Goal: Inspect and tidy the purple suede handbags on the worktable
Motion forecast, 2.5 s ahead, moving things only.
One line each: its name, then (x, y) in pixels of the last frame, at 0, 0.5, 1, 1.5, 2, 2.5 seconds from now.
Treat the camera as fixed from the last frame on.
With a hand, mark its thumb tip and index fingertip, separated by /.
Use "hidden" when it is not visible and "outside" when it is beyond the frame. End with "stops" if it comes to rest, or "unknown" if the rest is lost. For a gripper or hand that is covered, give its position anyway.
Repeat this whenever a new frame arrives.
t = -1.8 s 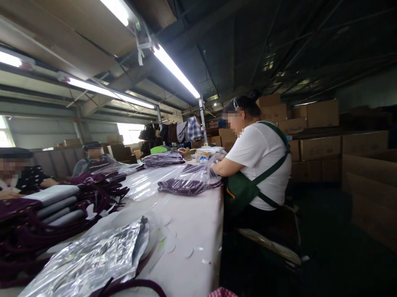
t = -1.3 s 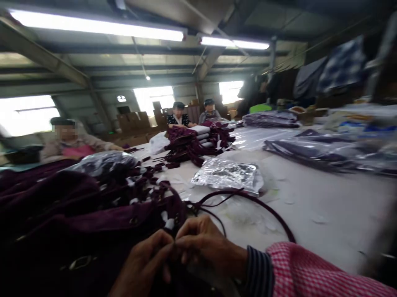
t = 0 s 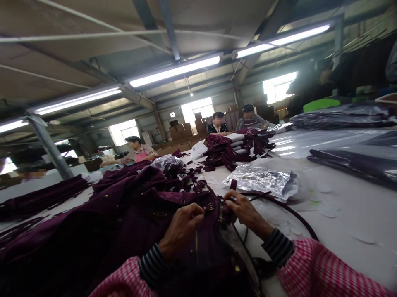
purple suede handbag: (171, 252) (176, 248) (175, 235) (175, 232) (175, 229) (176, 235)
left hand: (202, 219)/(205, 217) (210, 212)/(205, 216) (205, 193)/(199, 202) (216, 211)/(219, 202) (213, 189)/(211, 194) (214, 192)/(210, 194)
right hand: (227, 202)/(224, 200) (232, 212)/(228, 192) (206, 223)/(201, 223) (216, 220)/(211, 219) (223, 197)/(221, 197) (226, 201)/(222, 202)

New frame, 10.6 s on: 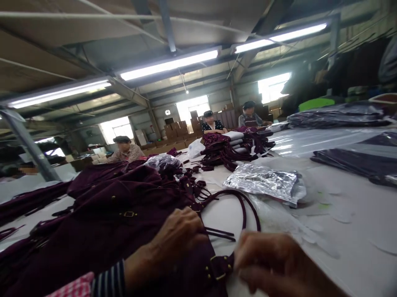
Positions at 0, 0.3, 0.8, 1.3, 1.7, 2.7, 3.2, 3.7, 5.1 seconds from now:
purple suede handbag: (143, 243) (144, 250) (148, 254) (134, 271) (140, 261) (145, 235) (144, 230) (143, 224) (146, 241)
left hand: (201, 234)/(198, 232) (241, 278)/(242, 265) (142, 210)/(130, 212) (107, 251)/(98, 256) (156, 248)/(169, 228) (203, 198)/(203, 195) (194, 191)/(192, 193) (190, 190)/(187, 184) (183, 178)/(182, 185)

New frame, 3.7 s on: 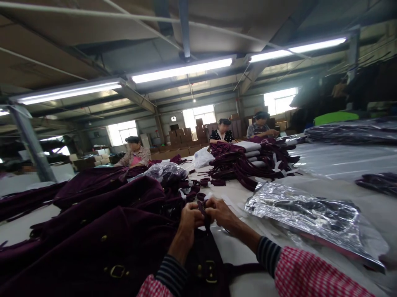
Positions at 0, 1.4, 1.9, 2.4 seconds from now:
purple suede handbag: (136, 268) outside outside outside
left hand: (202, 216)/(198, 206) (192, 197)/(192, 207) (198, 204)/(195, 199) outside
right hand: (209, 212)/(206, 209) (233, 251)/(232, 261) unknown

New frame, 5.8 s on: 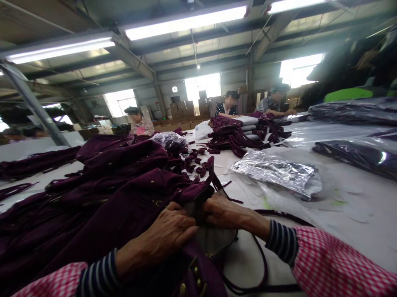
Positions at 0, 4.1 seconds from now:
purple suede handbag: (158, 243) (175, 219)
left hand: (196, 226)/(186, 239) (211, 246)/(210, 249)
right hand: (211, 219)/(210, 223) (224, 225)/(226, 229)

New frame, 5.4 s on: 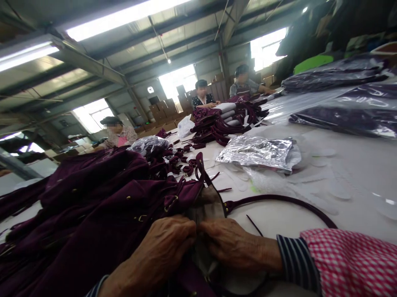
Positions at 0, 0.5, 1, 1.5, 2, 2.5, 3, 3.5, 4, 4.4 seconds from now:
purple suede handbag: (149, 247) (155, 234) (160, 225) (156, 221) (154, 221) (152, 222) (156, 218) (163, 215) (164, 213) (159, 219)
bundled purple strap with white band: hidden hidden hidden hidden (179, 166) (213, 168) (227, 193) stops
left hand: (192, 236)/(187, 249) (194, 222)/(200, 225) unknown
right hand: (213, 248)/(203, 242) (208, 262)/(207, 253) (210, 254)/(209, 248) (205, 166)/(205, 171) (185, 170)/(181, 165) (218, 168)/(220, 167) (235, 162)/(238, 167) (286, 178)/(291, 185) (290, 193)/(307, 202) (298, 200)/(316, 210)

